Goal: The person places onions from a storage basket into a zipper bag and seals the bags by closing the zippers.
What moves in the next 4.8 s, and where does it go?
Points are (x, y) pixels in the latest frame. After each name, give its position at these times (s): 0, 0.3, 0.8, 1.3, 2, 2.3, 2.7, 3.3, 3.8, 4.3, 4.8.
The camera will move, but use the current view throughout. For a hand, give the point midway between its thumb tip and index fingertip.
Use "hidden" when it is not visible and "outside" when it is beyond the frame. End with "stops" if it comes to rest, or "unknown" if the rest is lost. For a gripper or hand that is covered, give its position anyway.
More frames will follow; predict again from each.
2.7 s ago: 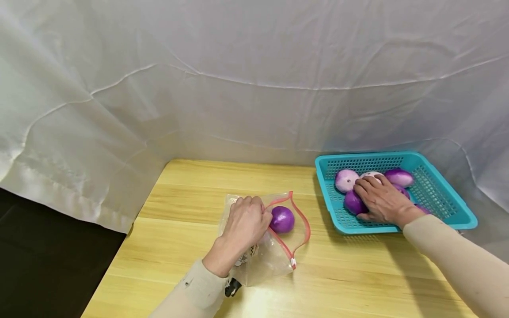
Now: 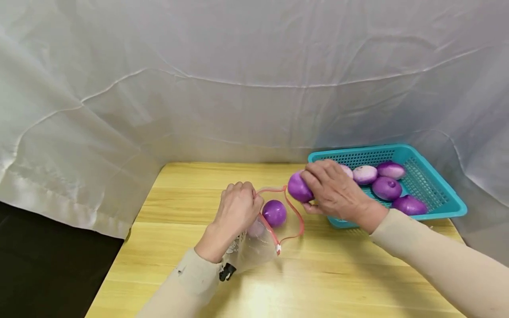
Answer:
clear zipper bag with red seal: (262, 231) (261, 235) (263, 237) (266, 231) (268, 230) (271, 223) (272, 226) (274, 225) (273, 223) (274, 223) hidden
purple onion: (301, 186) (286, 208) (284, 221) (270, 231) (270, 231) (269, 234) (264, 250) (272, 248) (266, 246) stops
glossy purple onion: (274, 213) (274, 213) (274, 213) (274, 213) (274, 213) (276, 207) (265, 205) (273, 207) (269, 203) stops
left hand: (256, 199) (260, 197) (262, 196) (260, 195) (261, 198) (259, 202) (257, 199) (267, 196) (259, 193) (260, 194) unknown
right hand: (305, 188) (291, 209) (281, 226) (293, 212) (305, 212) (299, 199) (304, 189) (304, 193) stops

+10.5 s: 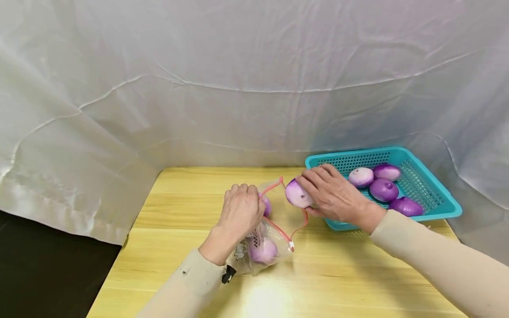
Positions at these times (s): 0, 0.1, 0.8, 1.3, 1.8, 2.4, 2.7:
pale purple and white onion: (299, 193) (296, 198) (288, 208) (271, 230) stops
right hand: (303, 194) (299, 199) (291, 209) (297, 205) (298, 202) (309, 192) (320, 182)

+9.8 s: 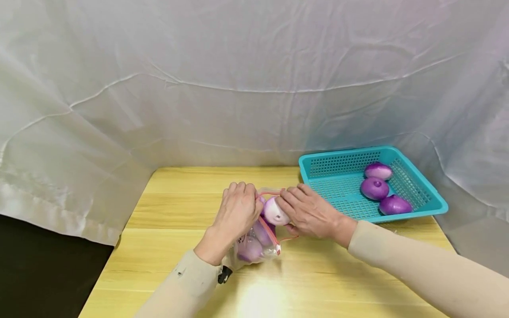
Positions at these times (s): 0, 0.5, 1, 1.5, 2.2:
white-topped purple onion: (276, 211) (269, 212) (267, 206) (271, 209) (271, 209)
right hand: (284, 212) (271, 214) (276, 210) (286, 205) (311, 189)

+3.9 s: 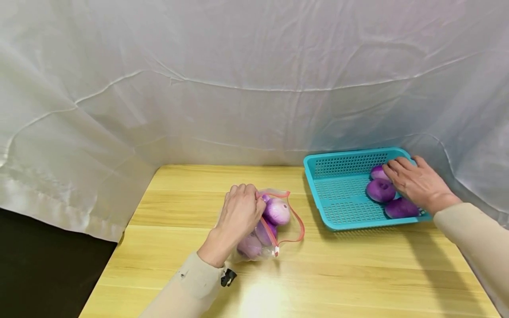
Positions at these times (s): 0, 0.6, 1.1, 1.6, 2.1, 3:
round purple onion: (380, 190) (378, 191) (377, 189) (374, 186) (373, 186) (362, 176)
right hand: (395, 174) (384, 179) (379, 183) (377, 187) (377, 187) (366, 178)

